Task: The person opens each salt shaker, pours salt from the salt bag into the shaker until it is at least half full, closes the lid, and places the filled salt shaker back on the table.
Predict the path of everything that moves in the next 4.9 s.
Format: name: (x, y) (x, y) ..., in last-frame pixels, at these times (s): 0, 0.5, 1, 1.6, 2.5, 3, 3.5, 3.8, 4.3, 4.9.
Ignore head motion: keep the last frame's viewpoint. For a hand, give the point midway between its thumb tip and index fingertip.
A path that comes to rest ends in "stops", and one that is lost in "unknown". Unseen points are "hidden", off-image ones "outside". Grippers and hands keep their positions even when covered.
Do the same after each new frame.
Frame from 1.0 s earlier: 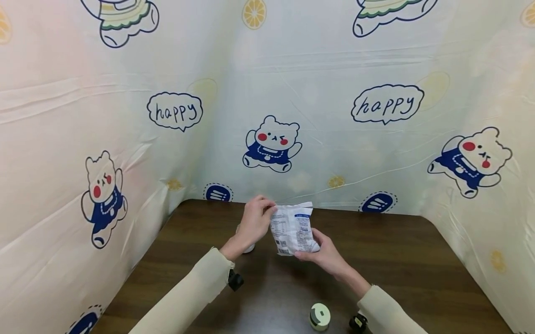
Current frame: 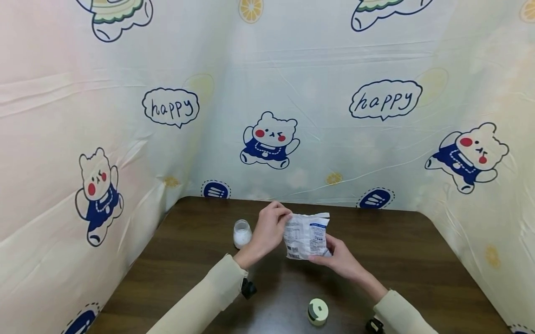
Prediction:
white and blue salt bag: (307, 236) (315, 238) (323, 241) (334, 240) (340, 240) stops
left hand: (285, 216) (296, 219) (305, 221) (317, 221) (316, 238) (317, 244) (316, 248) stops
right hand: (302, 247) (311, 249) (321, 246) (331, 246) (337, 246) (337, 248) (337, 249) stops

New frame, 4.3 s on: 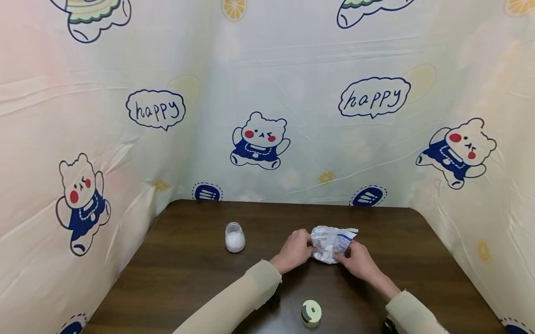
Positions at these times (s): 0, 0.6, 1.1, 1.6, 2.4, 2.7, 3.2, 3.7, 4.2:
left hand: (308, 251) (308, 251) (307, 245) (306, 245) (302, 243) (296, 242) (281, 243) (255, 234) (226, 229)
right hand: (328, 252) (328, 252) (330, 252) (333, 249) (337, 251) (337, 255) (328, 262) (314, 276) (303, 292)

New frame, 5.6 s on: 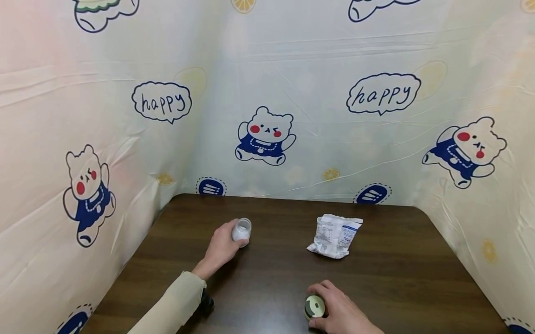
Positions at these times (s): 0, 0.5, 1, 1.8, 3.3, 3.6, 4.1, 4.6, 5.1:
pale green shaker lid: (314, 308) (314, 308) (314, 309) (314, 308) (305, 291) (300, 282) (290, 268) (280, 252) (270, 240)
right hand: (300, 312) (301, 313) (301, 314) (300, 313) (290, 292) (287, 282) (277, 267) (267, 251) (257, 240)

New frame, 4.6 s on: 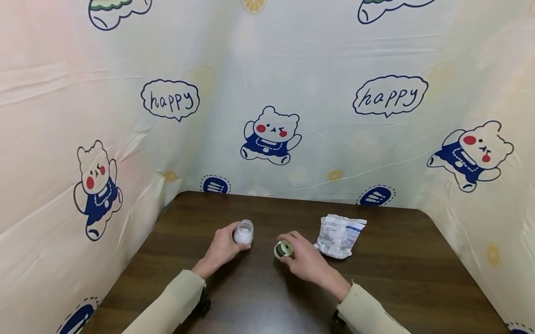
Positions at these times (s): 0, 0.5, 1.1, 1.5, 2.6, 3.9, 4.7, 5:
pale green shaker lid: (283, 250) (273, 239) (262, 230) (254, 226) (246, 225) stops
right hand: (271, 249) (261, 238) (249, 229) (243, 225) (237, 225) (232, 222) (232, 224) (234, 226)

